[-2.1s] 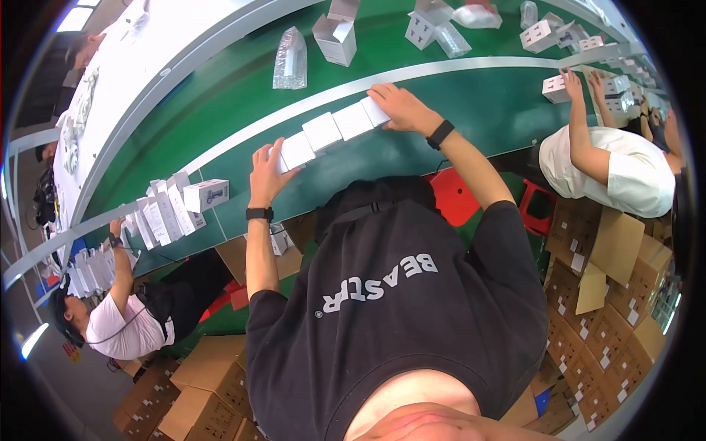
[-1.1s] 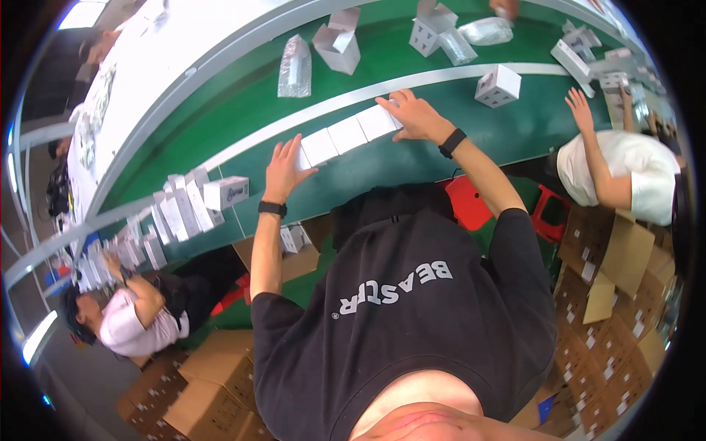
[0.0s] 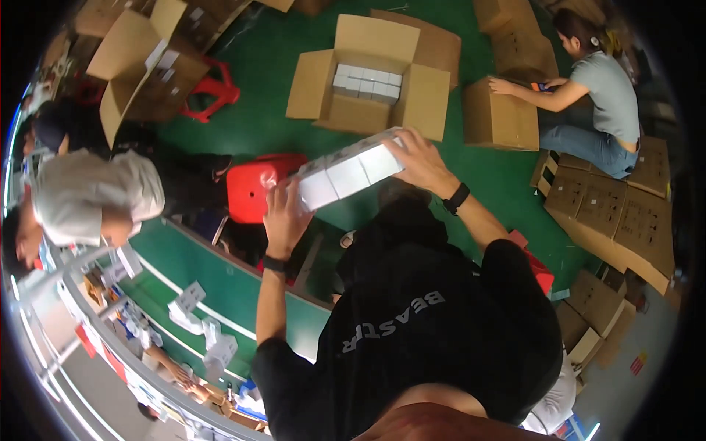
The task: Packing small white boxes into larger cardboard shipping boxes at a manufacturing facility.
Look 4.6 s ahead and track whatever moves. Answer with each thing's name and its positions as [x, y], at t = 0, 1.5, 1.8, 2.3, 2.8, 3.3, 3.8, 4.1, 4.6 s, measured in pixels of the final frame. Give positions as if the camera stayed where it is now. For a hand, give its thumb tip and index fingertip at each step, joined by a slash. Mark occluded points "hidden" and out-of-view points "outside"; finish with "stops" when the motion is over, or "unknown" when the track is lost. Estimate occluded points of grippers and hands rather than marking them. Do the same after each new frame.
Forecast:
row of small white boxes: [349, 174] [370, 112] [377, 110] [377, 110] hidden hidden hidden hidden hidden
small white product box: hidden hidden hidden [258, 336] [258, 336] [263, 331] [298, 338] [316, 347] [328, 349]
small white product box: [190, 298] [190, 298] [190, 298] [190, 298] [190, 298] [190, 298] [190, 298] [209, 302] [267, 332]
left hand: [308, 210]/[296, 178] [344, 106]/[349, 97] [343, 104]/[342, 98] [358, 299]/[357, 302] [395, 312]/[400, 319] [365, 325]/[367, 334] [294, 342]/[297, 354] [314, 347]/[309, 357] [329, 352]/[324, 363]
right hand: [392, 172]/[383, 144] [390, 116]/[393, 102] [400, 129]/[402, 121] [439, 169]/[435, 168] [314, 274]/[304, 275] [253, 319]/[245, 335] [284, 330]/[271, 338] [197, 298]/[194, 315] [269, 327]/[254, 337]

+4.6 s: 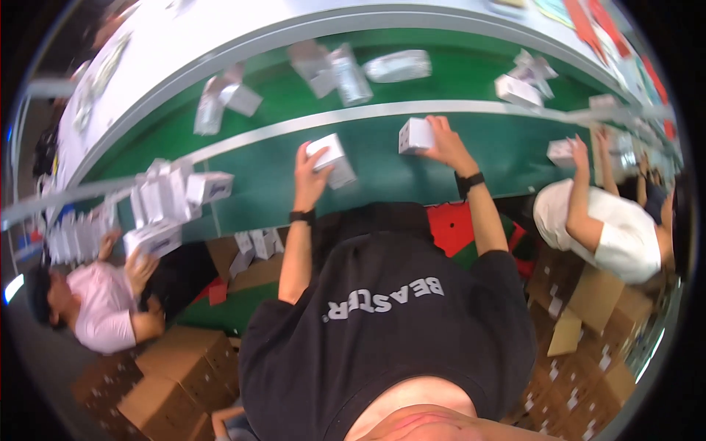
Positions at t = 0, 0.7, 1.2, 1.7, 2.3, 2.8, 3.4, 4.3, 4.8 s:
small white product box: [417, 137] [360, 159] [367, 154] [368, 154] [378, 155] stops
small white product box: [210, 186] [210, 186] [217, 170] [226, 168] [258, 152] [265, 153] [280, 159] [290, 167] [297, 168]
small white product box: [153, 239] [153, 239] [153, 239] [224, 200] [282, 171] [278, 174] [298, 165] [337, 167] [343, 165]
small white product box: [564, 152] [564, 152] [564, 152] [564, 152] [564, 152] [564, 152] [564, 152] [524, 148] [495, 157]
left hand: [332, 167]/[328, 148] [243, 196]/[210, 176] [226, 174]/[202, 171] [231, 168]/[208, 169] [273, 139]/[240, 157] [258, 163]/[245, 136] [281, 178]/[277, 141] [301, 183]/[305, 148] [306, 184]/[311, 147]
right hand: [420, 152]/[429, 120] [368, 180]/[362, 137] [367, 174]/[371, 137] [368, 172]/[370, 134] [331, 180]/[318, 142] [309, 172]/[300, 141] [321, 168]/[310, 131] [521, 129]/[543, 121] [502, 150]/[516, 140]

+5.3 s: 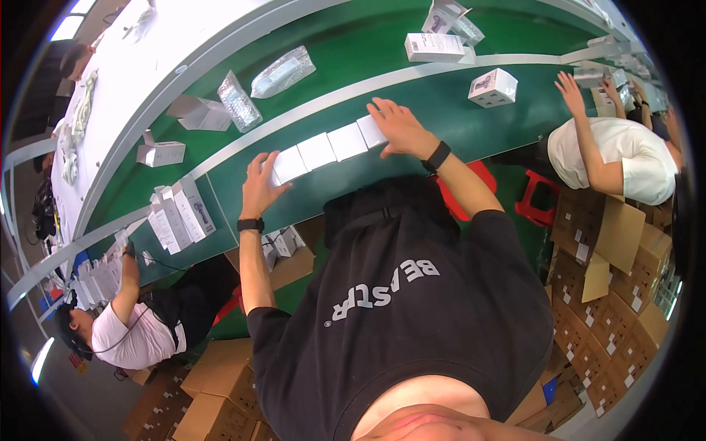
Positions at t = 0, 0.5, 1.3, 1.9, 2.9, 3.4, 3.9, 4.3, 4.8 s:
small white product box: [317, 151] [322, 153] [370, 185] [446, 320] [431, 278] [429, 283] [429, 283] [429, 283] hidden
small white product box: [346, 141] [352, 144] [393, 201] [431, 335] [420, 285] [420, 289] [420, 289] [420, 289] hidden
small white product box: [271, 173] [274, 172] [343, 166] [479, 303] [453, 269] [447, 272] [447, 272] [447, 272] hidden
small white product box: [290, 164] [295, 162] [358, 176] [464, 314] [442, 274] [438, 278] [438, 278] [438, 278] hidden
small white product box: [373, 130] [373, 134] [414, 211] [423, 349] [412, 294] [412, 295] [412, 295] [412, 295] hidden
left hand: [286, 186]/[276, 153] [291, 182]/[279, 149] [324, 173]/[349, 148] [459, 293]/[477, 309] [441, 262]/[447, 272] [441, 266]/[444, 268] [407, 230]/[410, 224] [289, 209]/[284, 189] [300, 213]/[290, 194]
right hand: [379, 145]/[371, 111] [377, 154]/[360, 122] [400, 224]/[419, 203] [414, 336]/[431, 345] [411, 283]/[418, 290] [407, 284]/[411, 291] [387, 298]/[387, 298] [405, 269]/[413, 264] [428, 142]/[446, 119]

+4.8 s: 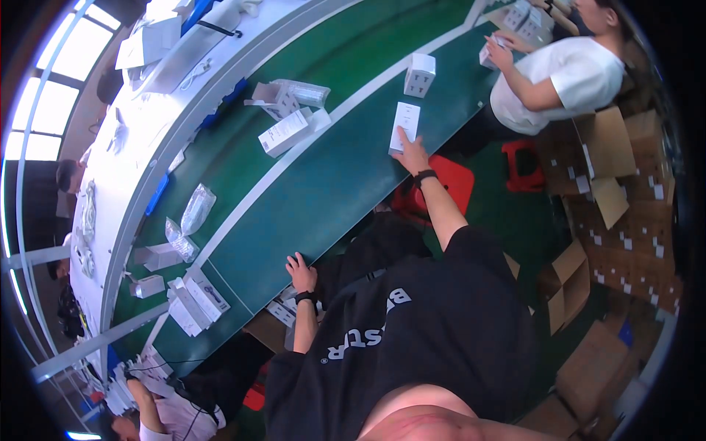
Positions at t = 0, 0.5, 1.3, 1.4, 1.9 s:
small white product box: [405, 128] [368, 169] [336, 167] [336, 167] [343, 169]
small white product box: [419, 75] [419, 75] [379, 131] [369, 142] [366, 158]
left hand: [311, 266]/[296, 252] [365, 170]/[342, 156] [332, 164]/[312, 166] [335, 163]/[313, 163] [360, 169]/[330, 159]
right hand: [396, 155]/[401, 128] [375, 159]/[376, 154] [385, 143]/[380, 113] [374, 156]/[367, 125] [406, 85]/[405, 53]

